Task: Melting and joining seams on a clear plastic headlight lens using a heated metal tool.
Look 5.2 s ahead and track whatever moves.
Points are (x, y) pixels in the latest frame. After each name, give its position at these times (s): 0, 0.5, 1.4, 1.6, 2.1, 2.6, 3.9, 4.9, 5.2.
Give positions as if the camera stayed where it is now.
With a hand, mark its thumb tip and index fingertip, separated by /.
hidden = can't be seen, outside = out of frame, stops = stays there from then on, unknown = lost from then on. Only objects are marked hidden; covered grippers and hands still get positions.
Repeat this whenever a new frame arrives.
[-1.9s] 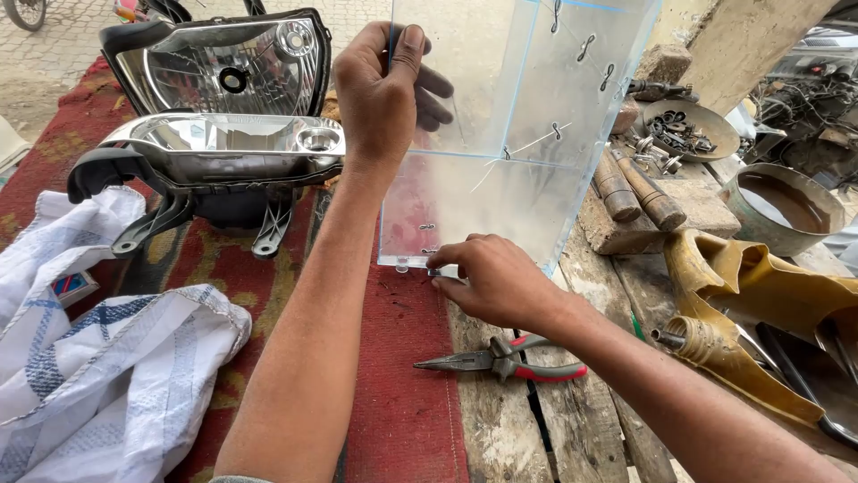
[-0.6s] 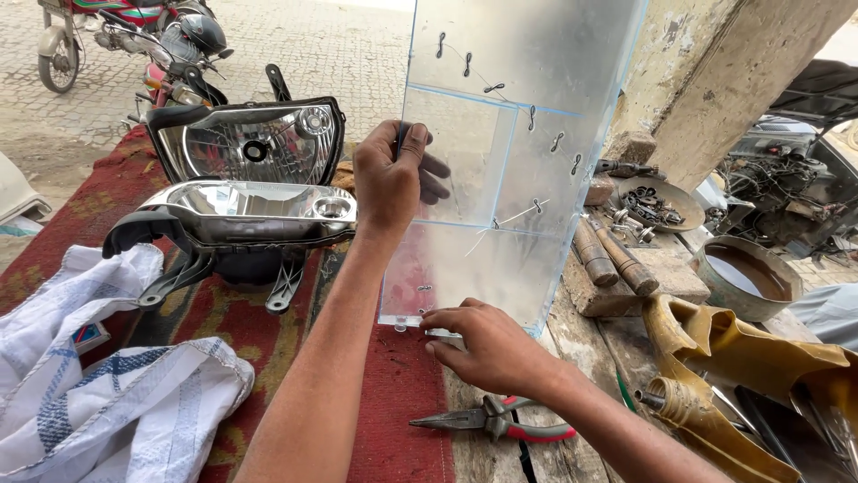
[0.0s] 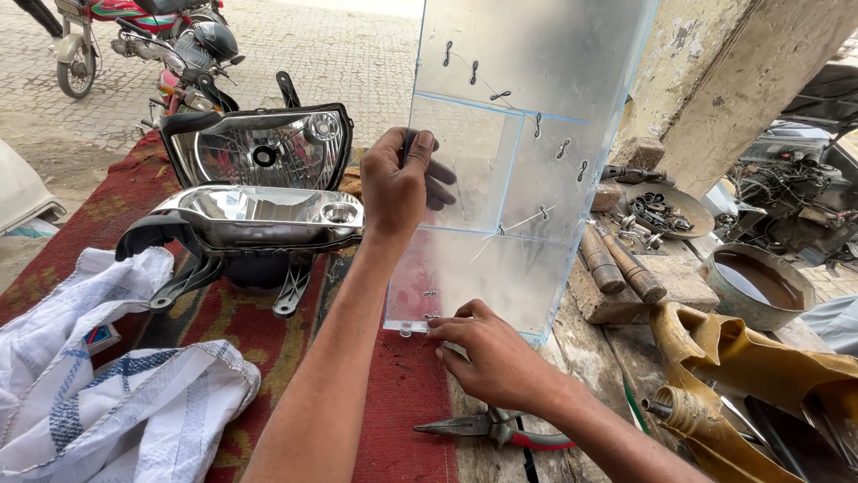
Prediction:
clear blue-edged plastic panel: (511, 174) (509, 173) (492, 170) (499, 180) (502, 184) (490, 188) (490, 189) (493, 192) (495, 196)
long soldering iron with brown wooden handle: (614, 248) (614, 248) (617, 251) (620, 250) (619, 246) (612, 247) (695, 186) (626, 159) (625, 156)
left hand: (427, 134)/(436, 152) (426, 133)/(438, 147) (403, 124)/(418, 139) (411, 126)/(423, 143) (415, 129)/(426, 150) (404, 113)/(419, 152) (406, 112)/(414, 153) (406, 117)/(412, 160) (409, 117)/(413, 162)
right hand: (440, 352)/(427, 339) (491, 312)/(476, 299) (604, 239)/(600, 239) (600, 237)/(600, 238) (599, 240)/(597, 244) (595, 236)/(598, 243) (704, 188)/(690, 199) (628, 178)/(638, 140) (631, 171)/(641, 144)

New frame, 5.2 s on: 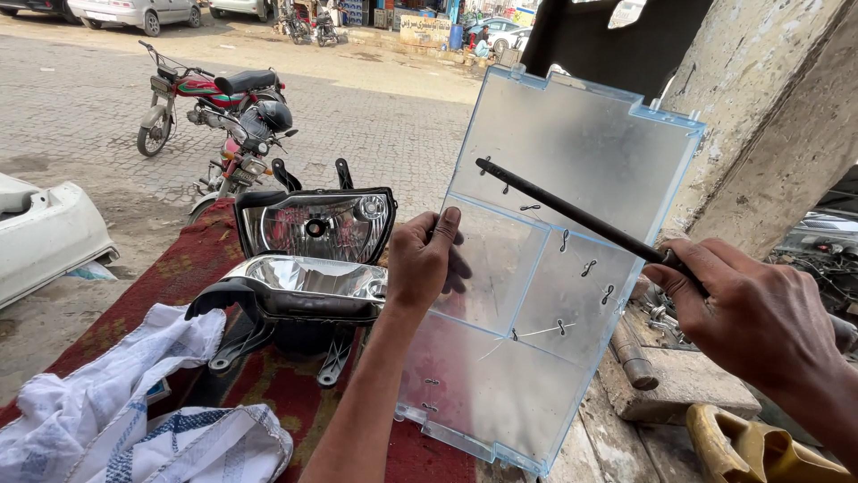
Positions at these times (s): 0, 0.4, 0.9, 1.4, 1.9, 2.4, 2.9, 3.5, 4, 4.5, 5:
clear blue-edged plastic panel: (530, 282) (529, 281) (526, 281) (526, 282) (526, 279) (532, 283) (489, 366) (480, 372) stops
long soldering iron with brown wooden handle: (652, 255) (651, 254) (649, 263) (651, 254) (652, 258) (665, 256) (659, 330) (629, 360) (640, 367) (637, 368) (631, 368)
left hand: (457, 209)/(456, 247) (456, 210)/(457, 246) (456, 208)/(455, 246) (455, 209)/(454, 246) (453, 209)/(454, 246) (455, 196)/(456, 240) (466, 252)/(454, 292) (460, 263)/(449, 302) stops
right hand: (658, 269)/(666, 246) (657, 271)/(666, 245) (651, 279)/(660, 253) (654, 269)/(662, 249) (650, 272)/(667, 261) (662, 270)/(677, 254) (664, 343)/(673, 337) (632, 378)/(647, 382) (643, 383)/(662, 393) (638, 384)/(656, 398) (632, 381)/(647, 392)

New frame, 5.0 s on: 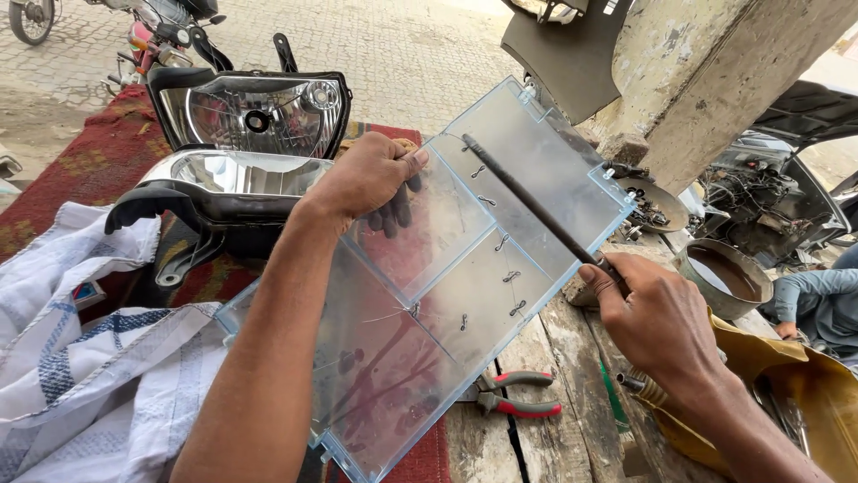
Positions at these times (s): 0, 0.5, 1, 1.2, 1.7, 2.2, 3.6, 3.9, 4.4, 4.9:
long soldering iron with brown wooden handle: (589, 260) (580, 265) (585, 290) (591, 291) (587, 289) (592, 287) (590, 282) (593, 274) (595, 193) (655, 167)
right hand: (588, 271)/(600, 282) (591, 278)/(603, 285) (601, 305)/(615, 294) (603, 305)/(618, 291) (603, 302)/(617, 288) (607, 300)/(615, 301) (593, 297)/(605, 284) (592, 287)/(594, 287) (585, 190)/(576, 208) (645, 175)/(650, 184)

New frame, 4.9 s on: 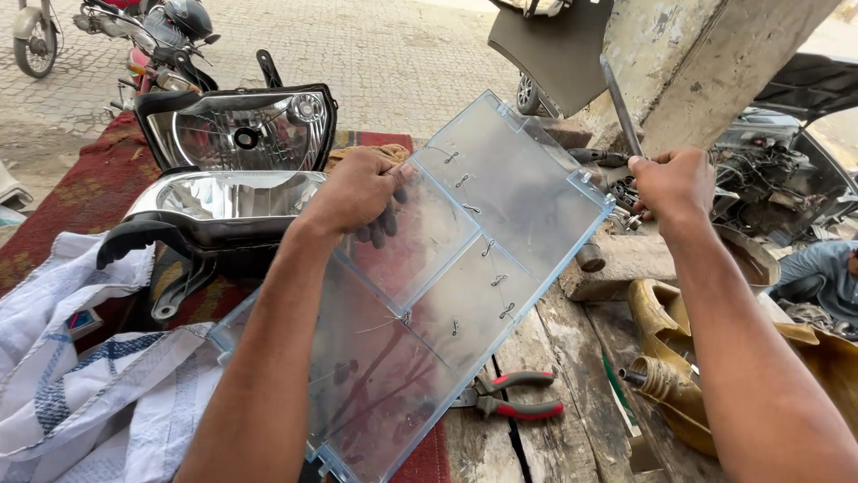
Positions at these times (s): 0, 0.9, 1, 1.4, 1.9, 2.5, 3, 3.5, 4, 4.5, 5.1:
clear blue-edged plastic panel: (436, 276) (437, 277) (434, 274) (447, 280) (440, 286) (425, 289) (390, 301) (385, 304) (370, 296) (359, 292) (355, 290)
long soldering iron with brown wooden handle: (638, 158) (604, 192) stops
left hand: (413, 168)/(408, 205) (411, 168)/(409, 204) (410, 164)/(407, 201) (436, 179)/(428, 203) (447, 176)/(434, 185) (465, 176)/(456, 203) (439, 195)/(425, 215) (431, 198)/(418, 217) (402, 178)/(393, 200) (385, 167)/(380, 197) (389, 170)/(381, 201)
right hand: (636, 165)/(643, 173) (603, 197)/(601, 198) (601, 181)/(597, 181) (592, 181)/(596, 182) (572, 205)/(585, 198) (601, 235)/(589, 233) (555, 244)/(545, 236) (542, 255)/(546, 231) (565, 183)/(571, 172) (568, 214)/(572, 214) (585, 196)/(590, 205)

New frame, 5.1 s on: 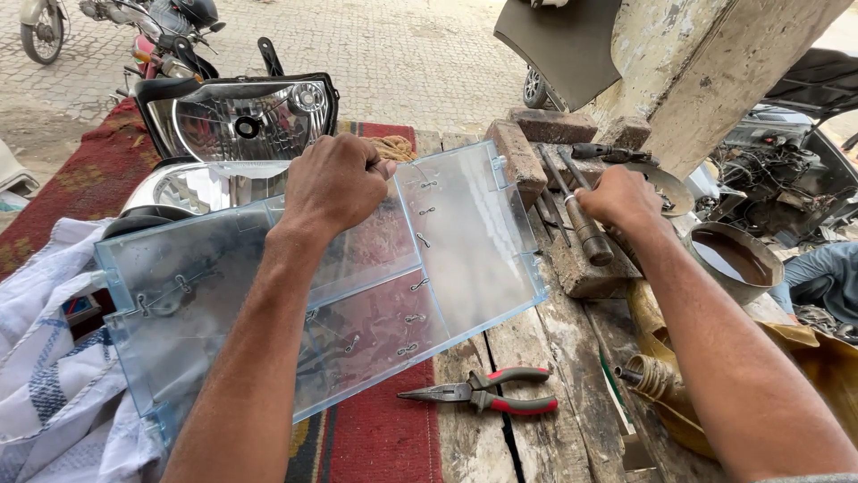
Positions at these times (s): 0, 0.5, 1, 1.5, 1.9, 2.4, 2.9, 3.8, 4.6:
clear blue-edged plastic panel: (349, 282) (377, 275) (402, 264) (400, 271) (400, 269) (402, 274) stops
left hand: (385, 161)/(376, 193) (419, 164)/(407, 191) (413, 170)/(403, 183) (402, 182)/(395, 191) (403, 181)/(394, 197) (409, 184)/(402, 196) (414, 186)/(401, 201) stops
right hand: (585, 192)/(591, 201) (644, 167)/(637, 158) (632, 157)/(624, 149) (623, 152)/(620, 159) (616, 163)/(623, 165) (616, 154)/(625, 154) (626, 155)/(630, 154) (621, 156)/(629, 147) (669, 164)/(684, 165)

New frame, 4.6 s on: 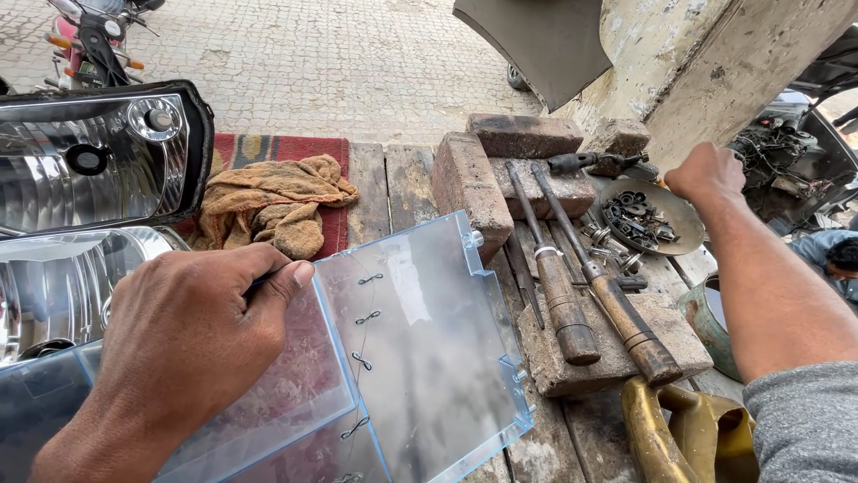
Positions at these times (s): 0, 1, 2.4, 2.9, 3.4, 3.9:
clear blue-edged plastic panel: (259, 443) (254, 449) (195, 460) (194, 459) (198, 453) (194, 448)
long soldering iron with brown wooden handle: (593, 272) (593, 272) (562, 305) (550, 348) hidden hidden
left hand: (294, 274)/(279, 294) (300, 274)/(278, 300) (257, 245)/(245, 289) (265, 246)/(243, 284) (263, 240)/(248, 276) (264, 236)/(254, 278)
right hand: (671, 180)/(690, 181) (677, 198)/(695, 197) (579, 259)/(590, 259) (576, 267)/(576, 258) (542, 262)/(556, 266) (528, 276)/(560, 273)

